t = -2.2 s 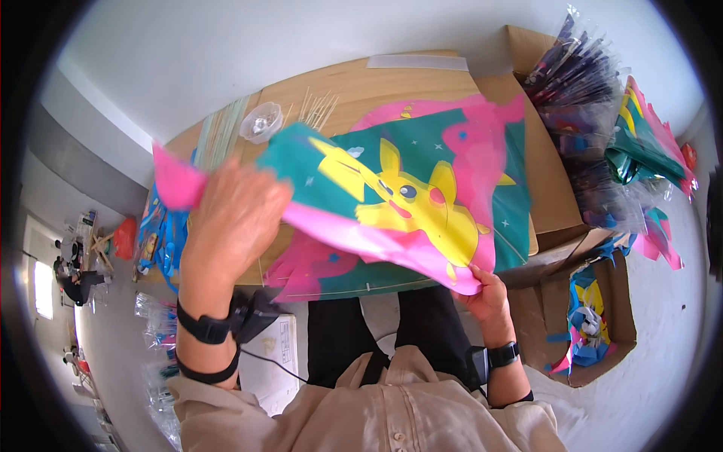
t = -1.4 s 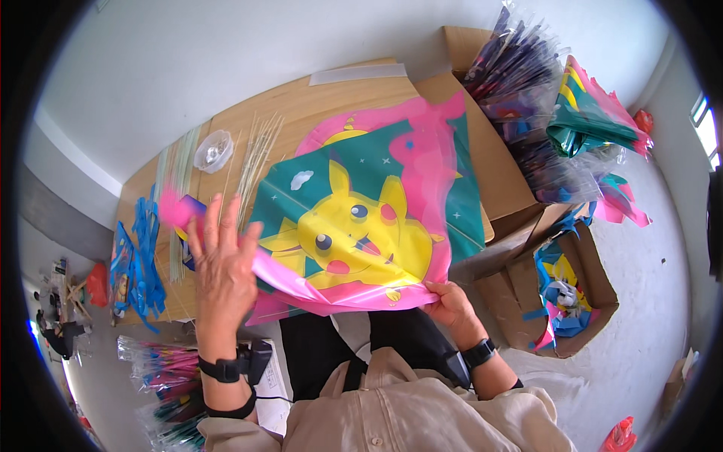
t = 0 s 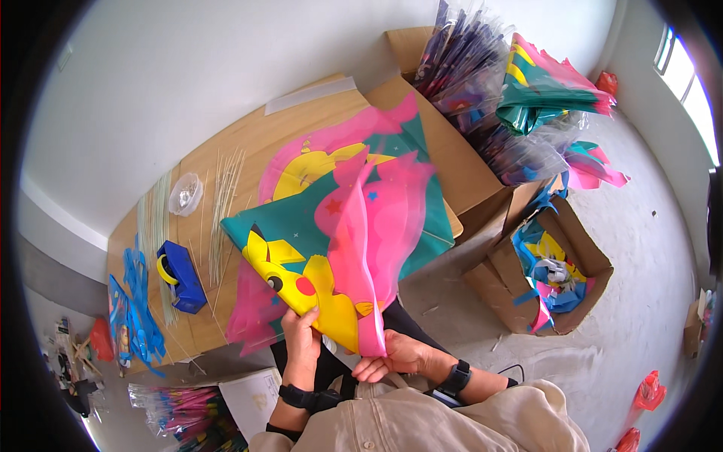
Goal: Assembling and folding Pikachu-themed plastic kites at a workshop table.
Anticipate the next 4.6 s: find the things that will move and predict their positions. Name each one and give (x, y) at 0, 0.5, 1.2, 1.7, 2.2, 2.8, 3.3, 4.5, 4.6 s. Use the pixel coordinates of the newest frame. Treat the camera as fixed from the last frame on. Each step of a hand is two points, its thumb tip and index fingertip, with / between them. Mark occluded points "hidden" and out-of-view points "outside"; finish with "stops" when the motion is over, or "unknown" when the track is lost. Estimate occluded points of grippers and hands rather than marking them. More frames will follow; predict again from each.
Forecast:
pink and teal Pikachu kite sheet: (328, 249) (306, 268) (445, 234) (557, 277) (536, 289) (526, 291) stops
stack of Pikachu kites with spars: (322, 167) (322, 167) (322, 167) (322, 167) (322, 167) (322, 167) (322, 167) (296, 234) (299, 232)
left hand: (315, 306)/(313, 293) (278, 325)/(269, 303) (354, 311)/(363, 296) (516, 278)/(519, 272) (510, 288)/(504, 287) (328, 331)/(326, 324) (255, 342)/(260, 342) (221, 309)/(224, 312) (222, 312)/(226, 314)
right hand: (368, 345)/(350, 349) (383, 264)/(362, 264) (512, 306)/(504, 284) (585, 348)/(588, 338) (575, 337)/(564, 324) (442, 313)/(440, 310) (349, 320)/(321, 294) (304, 293)/(301, 285) (309, 288)/(305, 280)

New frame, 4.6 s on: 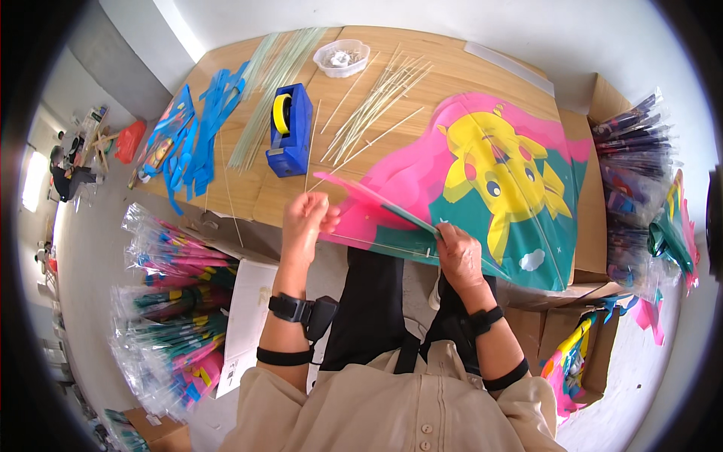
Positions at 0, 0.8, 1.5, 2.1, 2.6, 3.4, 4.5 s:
stack of Pikachu kites with spars: (495, 189) (497, 188) (497, 188) (496, 187) (495, 188) (492, 186) (482, 180)
left hand: (327, 198)/(327, 202) (324, 189)/(326, 192) (332, 190)/(334, 197) (322, 189)/(324, 190) (329, 214)/(323, 209) (339, 220)/(333, 214) (401, 186)/(396, 173)
right hand: (438, 237)/(441, 228) (436, 236)/(441, 232) (436, 235)/(440, 227) (435, 233)/(441, 225) (437, 229)/(443, 225) (434, 229)/(443, 222) (505, 298)/(497, 296)

